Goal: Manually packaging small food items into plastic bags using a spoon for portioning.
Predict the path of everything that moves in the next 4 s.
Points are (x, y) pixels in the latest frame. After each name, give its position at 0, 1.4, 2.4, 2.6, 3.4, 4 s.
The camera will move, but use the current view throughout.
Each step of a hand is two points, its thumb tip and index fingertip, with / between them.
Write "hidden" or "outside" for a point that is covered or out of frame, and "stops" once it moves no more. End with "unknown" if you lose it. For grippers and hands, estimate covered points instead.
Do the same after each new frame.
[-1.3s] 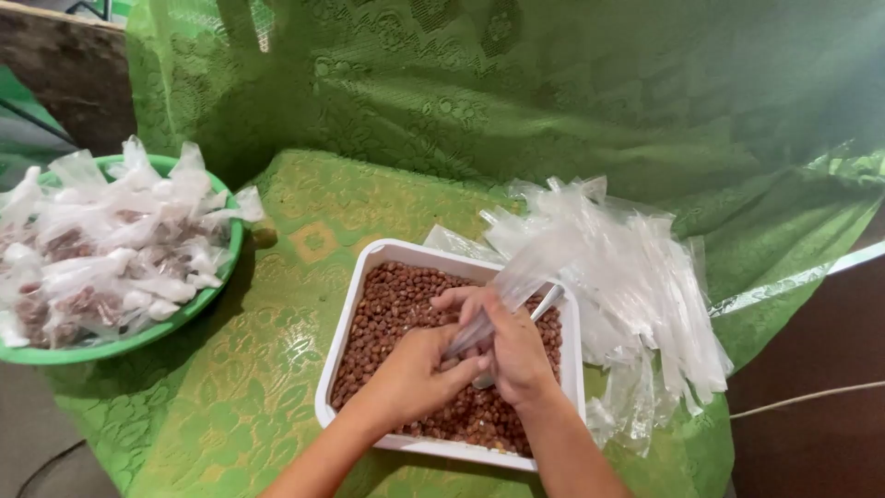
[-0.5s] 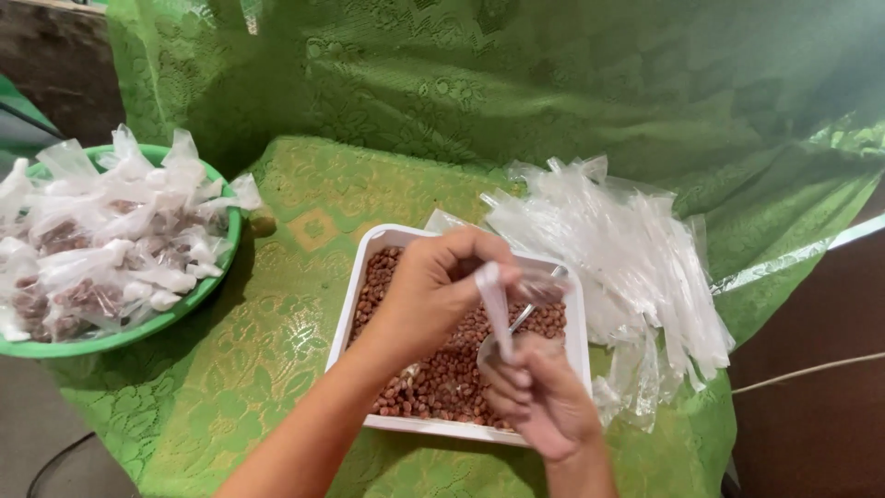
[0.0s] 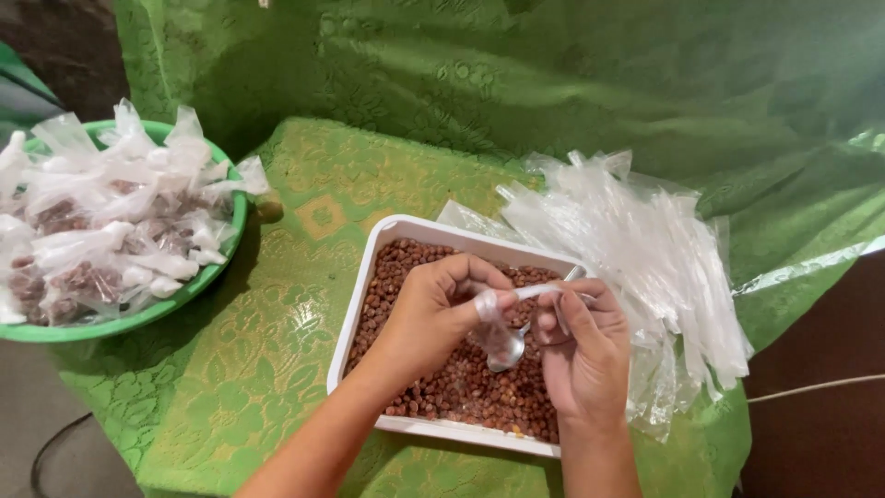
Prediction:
small clear plastic bag: (501, 307) (484, 351) hidden hidden hidden hidden
left hand: (513, 302)/(509, 294) (481, 316)/(487, 316) unknown
right hand: (567, 299)/(568, 291) (506, 347)/(501, 340) (748, 426)/(767, 413) (750, 383)/(767, 364) (719, 277)/(720, 277) (624, 311)/(606, 324)

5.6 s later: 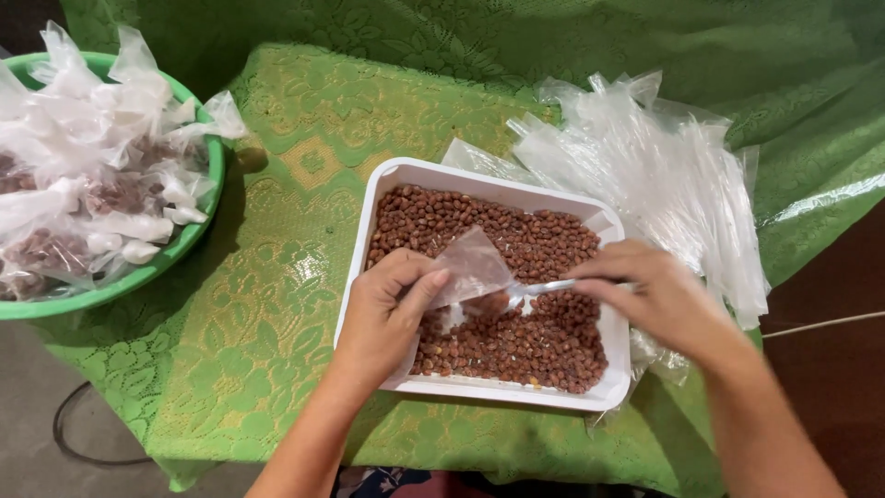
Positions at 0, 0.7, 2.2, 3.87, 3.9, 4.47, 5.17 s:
metal spoon: (542, 288) (610, 263) (629, 229) (625, 210) (619, 208) (632, 255) (635, 258)
small clear plastic bag: (449, 284) (472, 297) (497, 301) (466, 304) (464, 302) (459, 284) (486, 240)
left hand: (444, 274)/(454, 285) (470, 289)/(457, 309) (512, 272)/(529, 288) (491, 236)/(510, 194) (479, 232)/(495, 188) (453, 218)/(470, 164) (439, 196)/(558, 226)
right hand: (579, 287)/(564, 280) (672, 264)/(651, 254) (696, 205)/(696, 198) (710, 186)/(736, 209) (709, 192)/(734, 208) (695, 250)/(717, 248) (679, 271)/(698, 275)

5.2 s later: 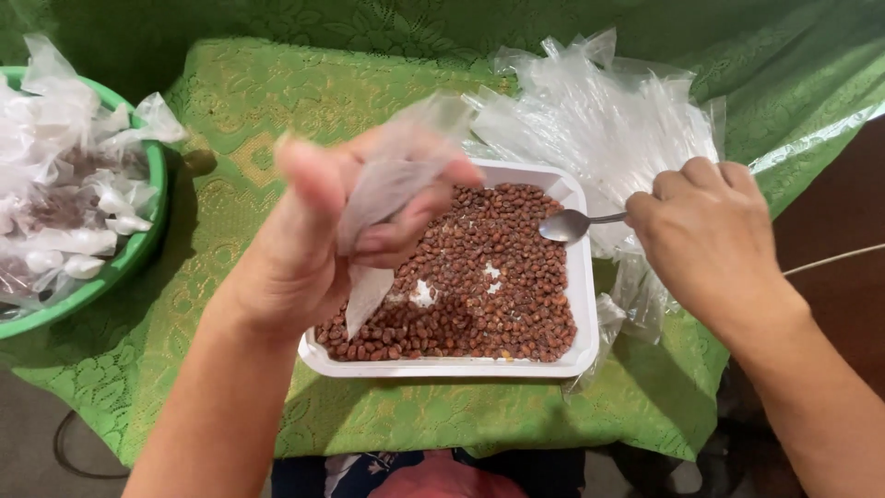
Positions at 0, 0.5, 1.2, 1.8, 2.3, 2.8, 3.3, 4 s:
metal spoon: (597, 220) (556, 240) (677, 192) (676, 178) (687, 168) (696, 197) (675, 211) (681, 201)
small clear plastic bag: (380, 208) (448, 223) (473, 217) (479, 208) (433, 176) (485, 261) (481, 273) (487, 271)
left hand: (291, 163)/(472, 189) (462, 239)/(492, 211) (503, 222)/(497, 236) (501, 215)/(530, 214) (435, 191)/(421, 172) (521, 259)/(517, 229) (511, 291)/(517, 231) (508, 290)/(521, 224)
right hand: (640, 228)/(660, 230) (587, 239)/(589, 238) (777, 194)/(753, 169) (788, 165)/(764, 150) (848, 148)/(786, 134) (789, 184)/(773, 168) (762, 199)/(747, 180) (774, 192)/(754, 169)

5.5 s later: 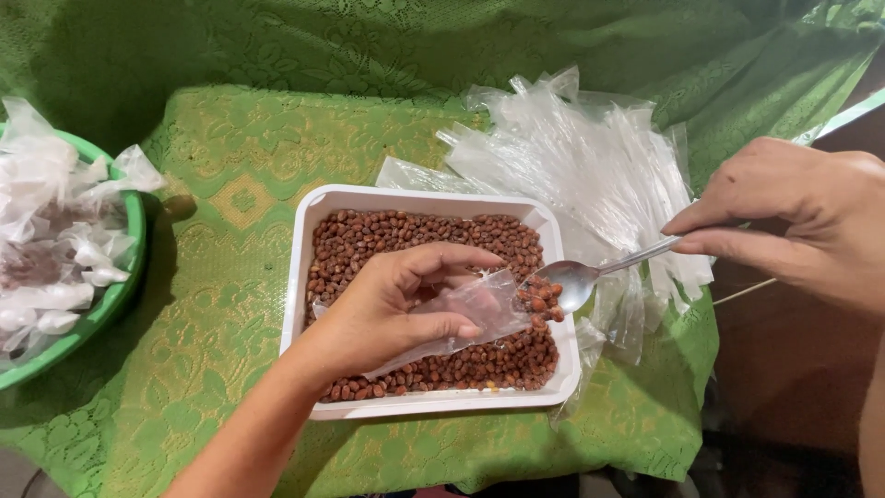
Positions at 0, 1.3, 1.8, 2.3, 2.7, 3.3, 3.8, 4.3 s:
metal spoon: (608, 267) (491, 316) stops
small clear plastic bag: (449, 315) (463, 259) (452, 245) (484, 280) (481, 322) (491, 315) (466, 279) (472, 289)
left hand: (478, 333)/(497, 266) (479, 235)/(500, 174) (430, 288)/(418, 198) (453, 305)/(424, 333) (502, 292)/(512, 289) (487, 335)/(479, 324) (459, 288)/(460, 288) (478, 324)/(478, 323)
right hand: (676, 249)/(667, 233) (532, 305)/(514, 255) (459, 235)/(443, 237) (581, 250)/(575, 260) (493, 385)/(478, 383) (551, 291)/(545, 296) (468, 318)/(475, 308) (483, 303)/(486, 301)

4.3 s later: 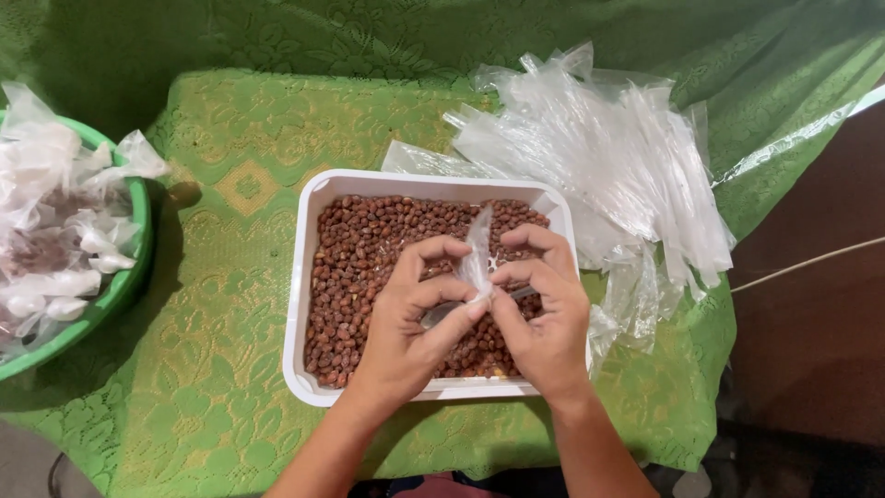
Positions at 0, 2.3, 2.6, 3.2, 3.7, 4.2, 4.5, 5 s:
small clear plastic bag: hidden hidden hidden hidden hidden hidden (607, 169) (498, 269)
right hand: (489, 284)/(492, 282) (648, 291)/(741, 272) (650, 299)/(738, 284) (641, 297)/(698, 268) (658, 307)/(688, 266) (636, 213)/(628, 214) (683, 169)/(677, 170) (567, 267)/(559, 274)

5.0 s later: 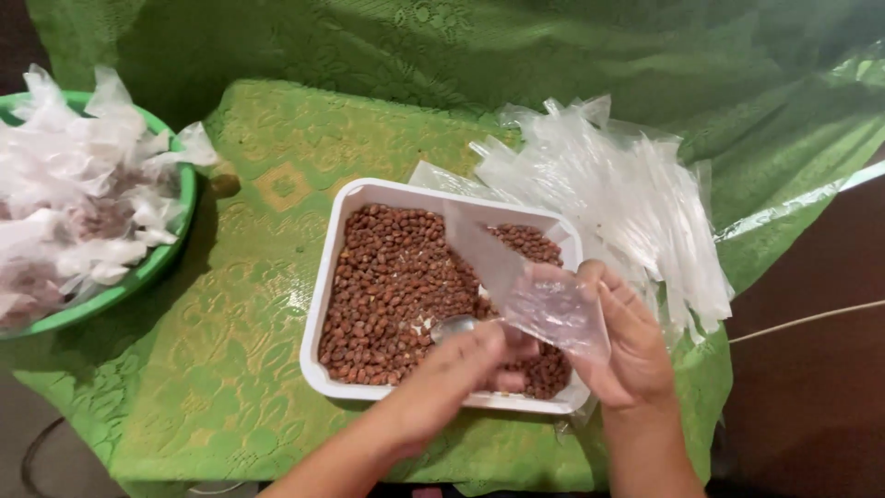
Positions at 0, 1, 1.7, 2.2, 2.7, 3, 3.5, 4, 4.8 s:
metal spoon: (481, 325) (481, 325) (549, 312) (556, 295) (556, 264) (498, 275) (540, 269) (527, 283) (544, 260)
small clear plastic bag: (526, 284) (460, 345) (399, 304) (428, 309) (441, 319) (430, 325) (423, 315) (431, 314) (424, 310)
left hand: (500, 334)/(537, 319) (422, 356)/(458, 312) (402, 291)/(395, 289) (415, 304)/(422, 316) (432, 319)/(434, 321) (447, 336)/(446, 298) (421, 315)/(432, 289) (434, 325)/(430, 305) (438, 322)/(435, 311)
right hand: (590, 287)/(582, 292) (557, 324)/(542, 308) (578, 325)/(576, 319) (602, 304)/(591, 294) (608, 270)/(593, 248) (575, 267)/(560, 257) (580, 269)/(585, 272) (564, 284)/(554, 275) (589, 268)/(589, 251)

